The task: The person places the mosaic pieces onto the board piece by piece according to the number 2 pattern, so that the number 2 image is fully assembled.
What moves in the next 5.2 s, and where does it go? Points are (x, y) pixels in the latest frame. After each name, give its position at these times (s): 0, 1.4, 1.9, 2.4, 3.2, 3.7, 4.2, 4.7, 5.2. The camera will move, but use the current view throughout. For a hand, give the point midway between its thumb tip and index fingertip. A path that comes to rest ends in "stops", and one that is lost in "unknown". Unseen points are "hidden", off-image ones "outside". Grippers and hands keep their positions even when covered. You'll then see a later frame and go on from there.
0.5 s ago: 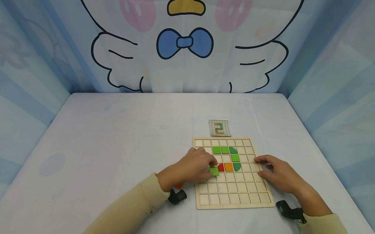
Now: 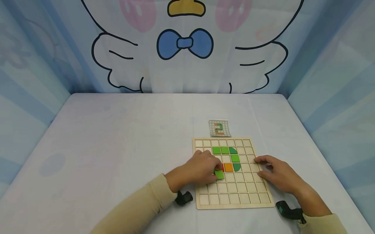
orange square tile: (181, 169) (181, 169) (181, 169) (181, 169) (181, 169) (181, 170) (181, 168) (193, 171) (213, 180)
left hand: (220, 173) (221, 174) (219, 170) (207, 163) (180, 167) (181, 170) (180, 169) (193, 172) (212, 180)

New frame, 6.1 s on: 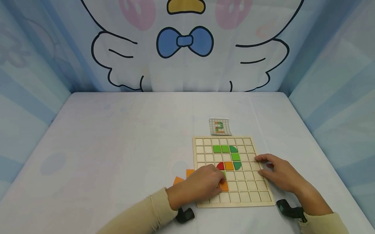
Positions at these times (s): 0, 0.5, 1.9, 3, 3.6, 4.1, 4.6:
orange square tile: (190, 173) (190, 173) (190, 173) (188, 171) (200, 170) (219, 174) (229, 178)
left hand: (221, 184) (221, 183) (192, 171) (188, 171) (200, 171) (219, 173) (228, 177)

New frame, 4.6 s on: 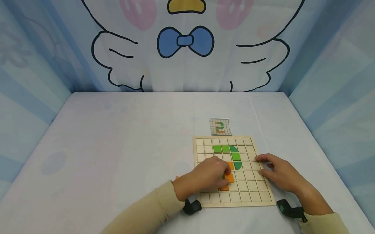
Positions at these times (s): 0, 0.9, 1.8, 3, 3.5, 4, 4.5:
orange square tile: (229, 177) (233, 184) stops
left hand: (228, 177) (232, 182) (233, 183) (202, 177) (187, 177) (180, 179) (179, 179)

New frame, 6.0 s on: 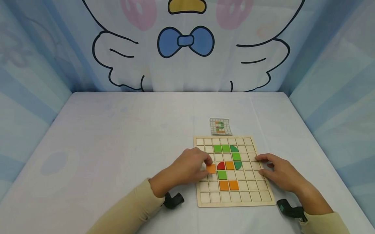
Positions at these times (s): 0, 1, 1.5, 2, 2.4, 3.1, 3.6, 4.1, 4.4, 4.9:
orange square tile: (211, 168) (241, 177) (243, 180) (242, 182) (241, 181) (244, 181) (244, 184) stops
left hand: (210, 169) (241, 177) (241, 179) (240, 180) (240, 180) (242, 180) (242, 183) (242, 184) (242, 184) (247, 185)

